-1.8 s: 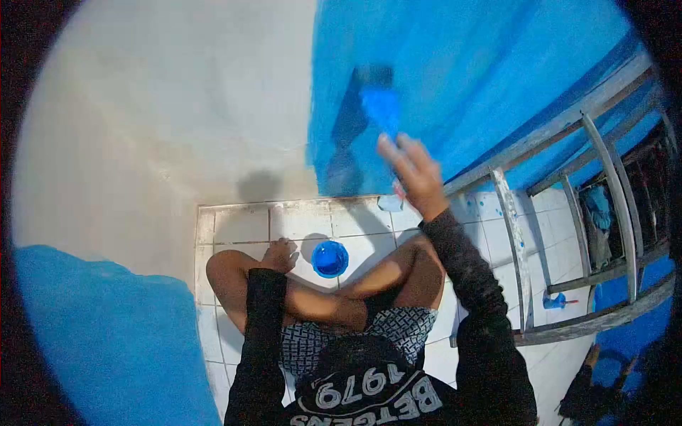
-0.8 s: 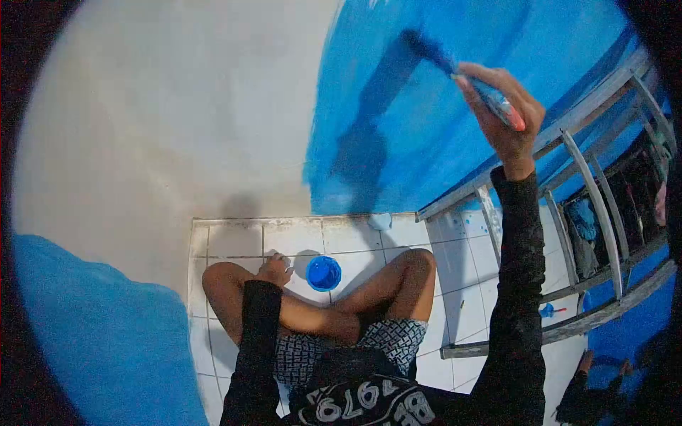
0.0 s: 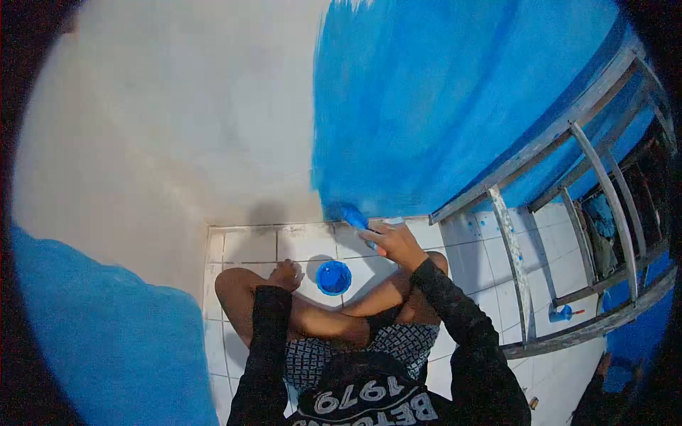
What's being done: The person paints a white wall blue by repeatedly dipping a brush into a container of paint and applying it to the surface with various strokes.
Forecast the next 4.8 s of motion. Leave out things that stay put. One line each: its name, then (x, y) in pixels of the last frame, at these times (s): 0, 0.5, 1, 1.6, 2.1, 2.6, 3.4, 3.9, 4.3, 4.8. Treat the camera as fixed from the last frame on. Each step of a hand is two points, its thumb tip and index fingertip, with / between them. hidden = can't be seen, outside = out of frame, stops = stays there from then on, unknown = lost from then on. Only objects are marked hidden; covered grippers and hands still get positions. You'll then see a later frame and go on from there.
blue paintbrush with orange-tipped handle: (359, 224) (351, 189) (367, 94) (349, 181) (410, 56) (382, 219) (378, 261) (348, 271) (339, 269) (349, 270)
left hand: (301, 276)/(296, 272) (301, 275)/(296, 271) (303, 276)/(298, 271) (304, 276)/(300, 269) (300, 274)/(295, 268) (293, 278)/(286, 268) (310, 296)/(307, 267) (309, 295)/(306, 270) (309, 295)/(305, 271) (310, 289)/(302, 268)
right hand: (375, 242)/(362, 232) (357, 199)/(353, 187) (375, 144)/(358, 108) (357, 191)/(353, 180) (415, 102)/(400, 68) (388, 227)/(388, 215) (387, 254)/(387, 257) (342, 269)/(346, 266) (334, 268)/(341, 263) (343, 266)/(349, 265)

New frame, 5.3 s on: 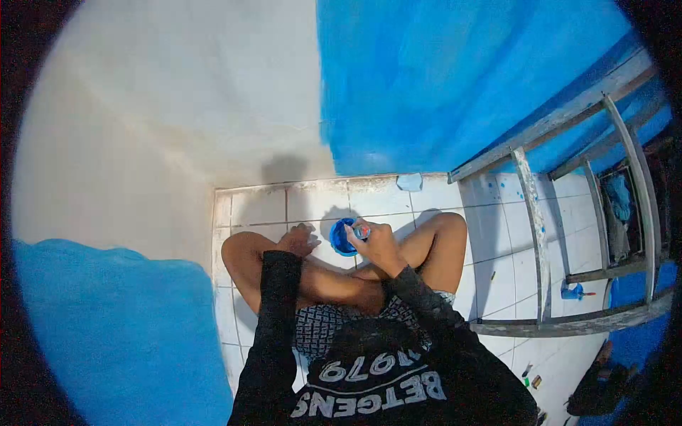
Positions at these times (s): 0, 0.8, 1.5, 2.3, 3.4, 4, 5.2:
blue paintbrush with orange-tipped handle: (355, 232) (386, 229) (437, 146) outside outside outside hidden
right hand: (346, 232)/(357, 230) (391, 218)/(392, 226) (470, 151)/(452, 148) outside unknown

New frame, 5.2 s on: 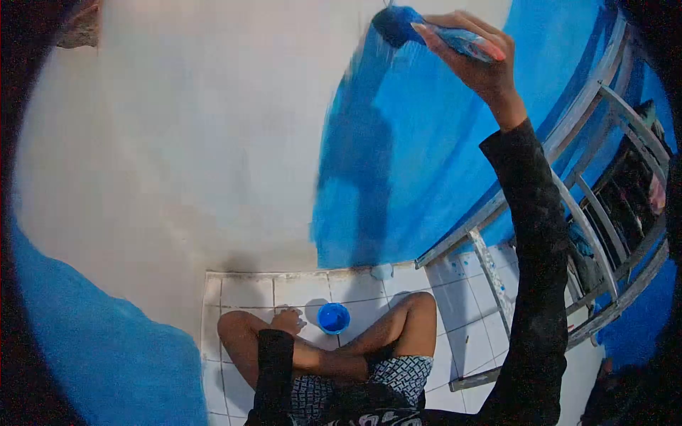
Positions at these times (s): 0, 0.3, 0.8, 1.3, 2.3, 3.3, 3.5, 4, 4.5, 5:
blue paintbrush with orange-tipped handle: (432, 34) (377, 154) (435, 38) (429, 55) (450, 48) (457, 47) (423, 98) (432, 72) (398, 86) (405, 74)
right hand: (425, 40)/(423, 26) (381, 169)/(368, 153) (430, 41)/(426, 25) (420, 58)/(418, 46) (433, 37)/(440, 43) (451, 36)/(453, 50) (422, 80)/(425, 92) (425, 55)/(431, 71) (389, 69)/(393, 78) (394, 57)/(398, 68)

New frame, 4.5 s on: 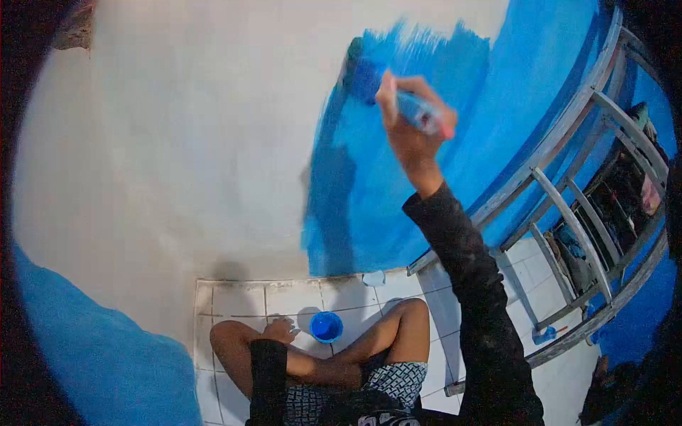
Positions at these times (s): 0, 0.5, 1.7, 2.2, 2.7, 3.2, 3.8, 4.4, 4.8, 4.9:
blue paintbrush with orange-tipped handle: (392, 96) (399, 84) (350, 140) (379, 45) (355, 148) (375, 87) (357, 107) (355, 200) (335, 261) (339, 265)
right hand: (383, 79)/(387, 87) (388, 66)/(392, 77) (348, 130)/(351, 135) (373, 25)/(384, 48) (346, 140)/(353, 147) (369, 71)/(375, 80) (350, 94)/(353, 96) (351, 195)/(353, 196) (335, 256)/(337, 254) (338, 260)/(341, 259)

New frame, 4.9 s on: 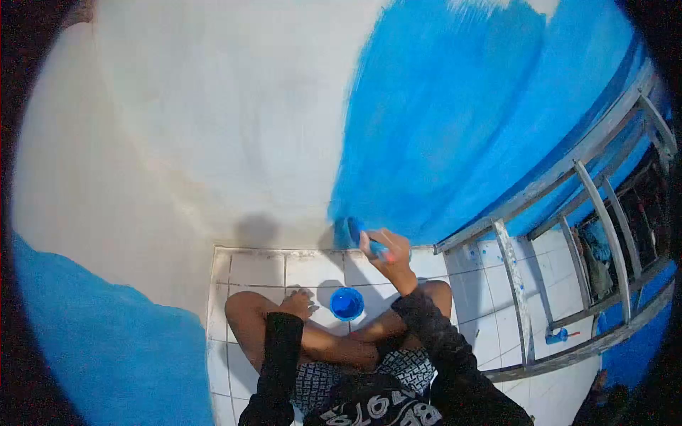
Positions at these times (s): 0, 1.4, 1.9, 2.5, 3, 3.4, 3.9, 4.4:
blue paintbrush with orange-tipped handle: (368, 241) (351, 300) (379, 297) (377, 296) (385, 294) (386, 290) (365, 321) (377, 319)
left hand: (314, 307)/(312, 294) (332, 326)/(326, 290) (330, 325)/(320, 296) (345, 324)/(342, 277) stops
right hand: (368, 235)/(371, 235) (347, 299)/(353, 296) (379, 292)/(383, 293) (376, 291)/(384, 291) (384, 287)/(389, 290) (386, 287)/(390, 285) (387, 330)/(364, 324) (398, 331)/(377, 324)

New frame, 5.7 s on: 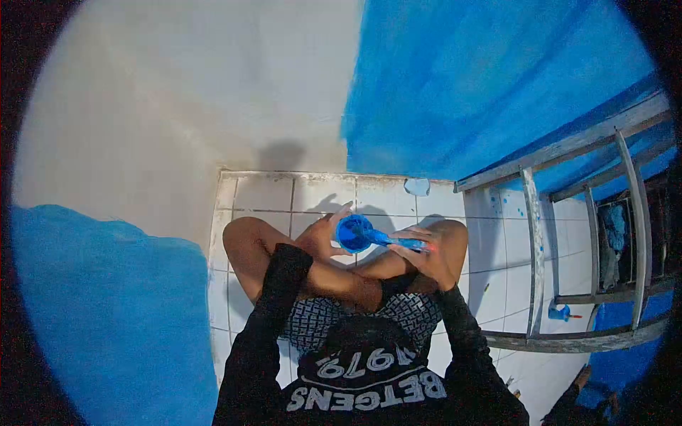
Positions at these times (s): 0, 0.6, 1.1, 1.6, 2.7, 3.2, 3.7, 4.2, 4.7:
blue paintbrush with orange-tipped handle: (388, 240) (388, 243) (398, 234) (402, 228) (399, 233) (420, 191) (454, 68) (385, 57) outside
left hand: (349, 254)/(350, 204) (349, 255)/(351, 204) (349, 255)/(347, 203) (336, 256)/(331, 206) (333, 261)/(331, 222) (335, 232)/(333, 202) (316, 201)/(316, 198) (326, 206)/(323, 201) (325, 209)/(323, 200)
right hand: (394, 249)/(395, 236) (395, 252)/(395, 238) (404, 234)/(408, 237) (418, 225)/(413, 233) (417, 227)/(411, 234) (447, 195)/(429, 203) (470, 69)/(465, 62) (378, 72)/(380, 44) outside

